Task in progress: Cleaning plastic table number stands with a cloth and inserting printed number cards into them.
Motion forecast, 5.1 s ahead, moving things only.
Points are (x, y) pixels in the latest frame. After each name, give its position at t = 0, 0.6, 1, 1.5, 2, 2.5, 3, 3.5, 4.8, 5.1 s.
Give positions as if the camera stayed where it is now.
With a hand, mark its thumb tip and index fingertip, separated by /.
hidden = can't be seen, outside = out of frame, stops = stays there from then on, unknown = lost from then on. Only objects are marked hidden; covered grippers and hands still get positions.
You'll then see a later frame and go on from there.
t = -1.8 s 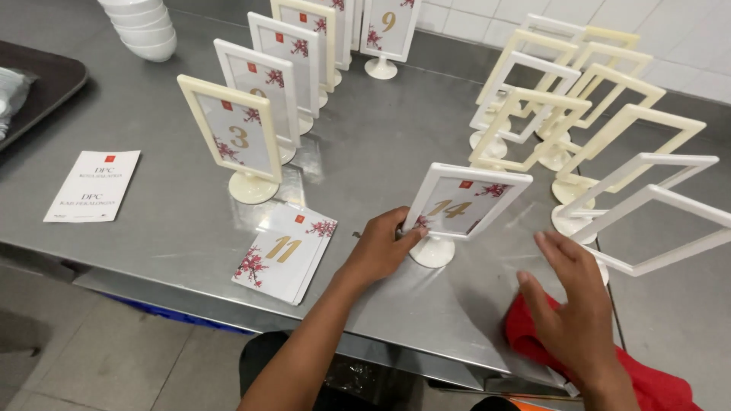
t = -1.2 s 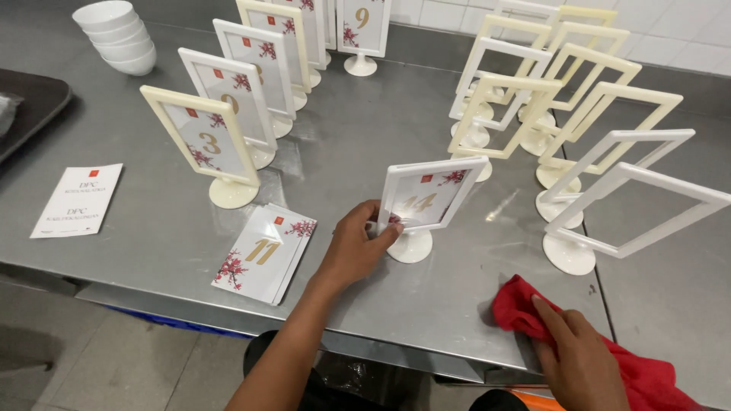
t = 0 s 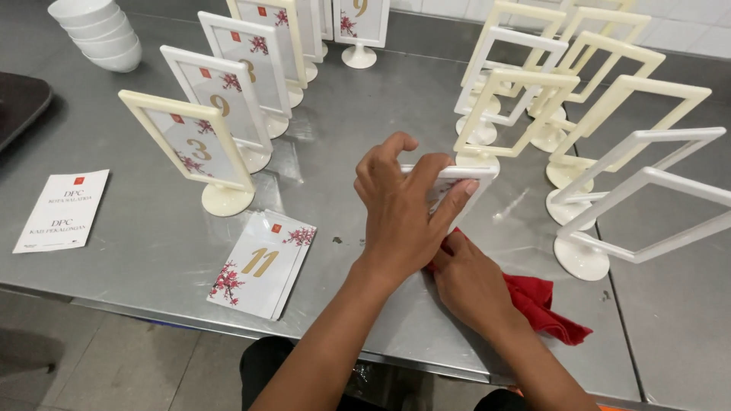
white stand with number 14 card: (448, 192) (442, 208) (423, 210) (421, 203) (419, 206) (414, 203) (412, 203) (408, 203) (417, 210) (407, 211)
red cloth: (523, 297) (533, 324) (558, 313) (508, 273) (489, 314) (515, 287) (513, 309) (485, 325) (553, 323) (555, 330)
left hand: (469, 186)/(451, 174) (477, 231)/(463, 174) (415, 228)/(462, 160) (429, 198)/(445, 212) (430, 204)/(445, 217) (429, 206)/(440, 218) (426, 203)/(440, 216) (422, 203)/(435, 216) (450, 242)/(417, 151) (398, 263)/(393, 238)
right hand: (436, 264)/(431, 260) (460, 303)/(463, 298) (480, 276)/(470, 232) (425, 255)/(421, 252) (400, 295)/(398, 292) (432, 262)/(423, 260) (429, 293)/(413, 278) (399, 292)/(393, 287) (477, 292)/(466, 259) (452, 298)/(466, 257)

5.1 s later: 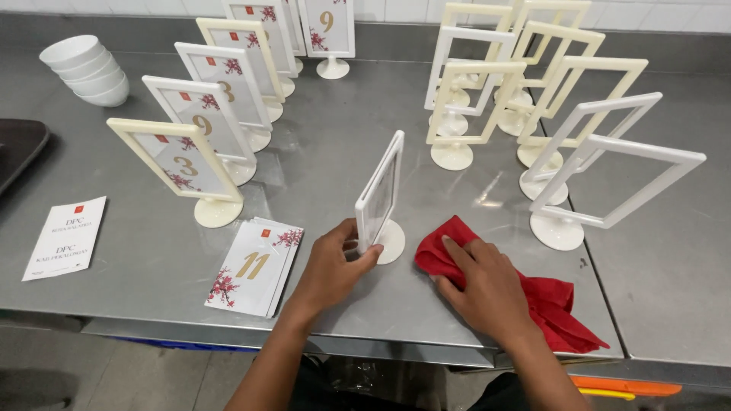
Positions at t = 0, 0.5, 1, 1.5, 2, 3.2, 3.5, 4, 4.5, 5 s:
white stand with number 14 card: (382, 199) (382, 201) (373, 166) (342, 96) (334, 57) (322, 38) stops
red cloth: (535, 297) (487, 266) stops
left hand: (377, 247)/(372, 225) (358, 233)/(341, 212) (373, 255)/(366, 224) (340, 170)/(335, 152) (335, 122)/(323, 109) (327, 111)/(320, 98) (328, 112)/(316, 97) (320, 129)/(306, 113) (363, 189)/(359, 184) (397, 270)/(386, 239)
right hand: (436, 278)/(446, 238) (384, 296)/(385, 261) (384, 251)/(371, 224) (355, 171)/(346, 160) (346, 128)/(335, 117) (331, 105)/(324, 96) (331, 110)/(327, 92) (352, 223)/(338, 192) (447, 298)/(448, 252) (462, 298)/(459, 259)

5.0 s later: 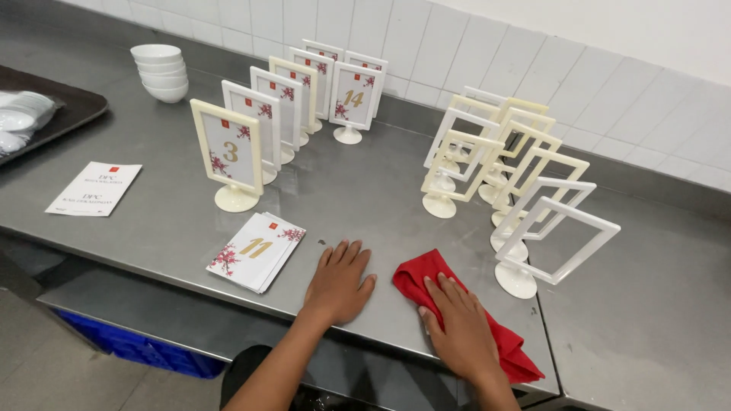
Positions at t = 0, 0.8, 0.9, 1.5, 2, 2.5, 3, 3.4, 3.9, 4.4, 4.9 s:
red cloth: (457, 303) (457, 303) (457, 303) (457, 303) (457, 303) (457, 303) (485, 343) (480, 346) (484, 343) (484, 331) (456, 303)
empty cream plastic stand: (459, 168) (459, 168) (459, 168) (459, 168) (459, 168) (459, 168) (459, 168) (457, 166) (409, 203) (396, 213) (397, 209)
left hand: (372, 274)/(368, 251) (371, 274)/(368, 250) (371, 274)/(368, 250) (370, 274)/(367, 249) (370, 274)/(367, 249) (369, 273)/(367, 249) (412, 236)/(413, 226) (425, 207)/(446, 189) (391, 242)/(405, 238) (384, 272)/(394, 266) (384, 243)/(390, 244)
right hand: (423, 307)/(426, 277) (423, 304)/(426, 276) (423, 304)/(426, 275) (421, 303)/(423, 275) (422, 309)/(424, 279) (421, 307)/(423, 276) (435, 296)/(430, 264) (429, 281)/(432, 258) (433, 289)/(429, 265) stops

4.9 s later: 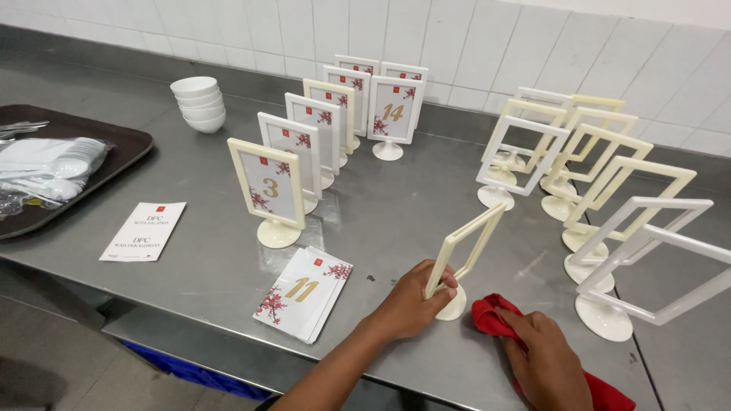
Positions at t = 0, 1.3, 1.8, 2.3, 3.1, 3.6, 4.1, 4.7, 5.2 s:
red cloth: (525, 340) (539, 356) (548, 347) (556, 339) (559, 344) (552, 333) (538, 336) (552, 339) (564, 331)
empty cream plastic stand: (463, 253) (465, 253) (481, 245) (483, 241) (483, 245) (481, 240) stops
left hand: (447, 290)/(453, 289) (443, 288)/(452, 288) (457, 277)/(465, 278) (459, 275)/(469, 278) (459, 273)/(470, 274) (456, 273)/(467, 275) (458, 272)/(467, 273) (460, 270)/(469, 271) (466, 271)/(471, 270)
right hand: (507, 337)/(496, 308) (469, 332)/(448, 312) (487, 318)/(460, 300) (499, 302)/(468, 280) (477, 306)/(466, 276) (474, 302)/(464, 284) (468, 327)/(460, 300) (467, 311)/(456, 300) (477, 286)/(471, 289)

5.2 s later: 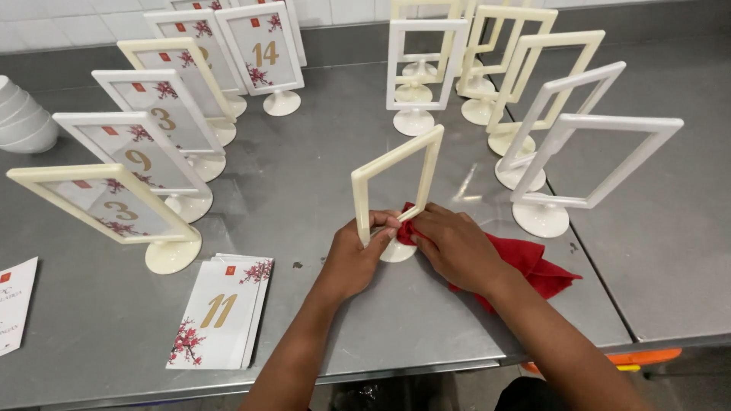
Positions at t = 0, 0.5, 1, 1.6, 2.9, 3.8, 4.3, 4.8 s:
red cloth: (506, 257) (516, 281) (505, 266) (508, 296) (464, 277) (479, 282) (527, 290) (478, 272)
left hand: (393, 227)/(400, 223) (393, 228)/(399, 224) (390, 227)/(395, 220) (387, 229)/(394, 218) (378, 239)/(395, 223) (383, 244)/(396, 225) (394, 233)/(400, 222) (395, 241)/(392, 212)
right hand: (411, 237)/(407, 240) (437, 267)/(417, 254) (422, 239)/(412, 237) (421, 267)/(415, 265) (376, 243)/(381, 247) (383, 246)/(389, 249) (450, 264)/(445, 232) (464, 250)/(456, 231)

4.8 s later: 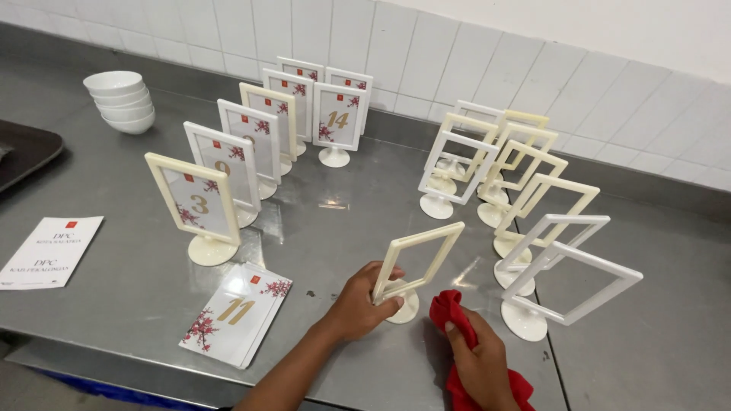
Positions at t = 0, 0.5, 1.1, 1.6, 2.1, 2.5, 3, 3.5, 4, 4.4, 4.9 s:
red cloth: (459, 348) (457, 304) (425, 304) (447, 287) (439, 296) (436, 295) (431, 300) (430, 307) (441, 294) (448, 288) (451, 330)
empty cream plastic stand: (416, 264) (421, 263) (425, 262) (430, 275) (426, 282) (425, 273) (423, 273) (425, 280) (432, 278) (438, 273) (441, 268)
left hand: (400, 300)/(402, 275) (415, 248)/(429, 212) (433, 256)/(440, 228) (432, 264)/(439, 234) (432, 263)/(441, 235) (432, 261)/(438, 234) (432, 262)/(440, 236) stops
right hand: (452, 326)/(449, 308) (469, 261)/(471, 246) (439, 268)/(430, 257) (460, 239)/(458, 241) (452, 245)/(452, 242) (450, 248)/(450, 245) (447, 254)/(449, 251) (445, 258)/(448, 258) (455, 248)/(461, 251) (460, 243)/(464, 251) (453, 283)/(457, 281)

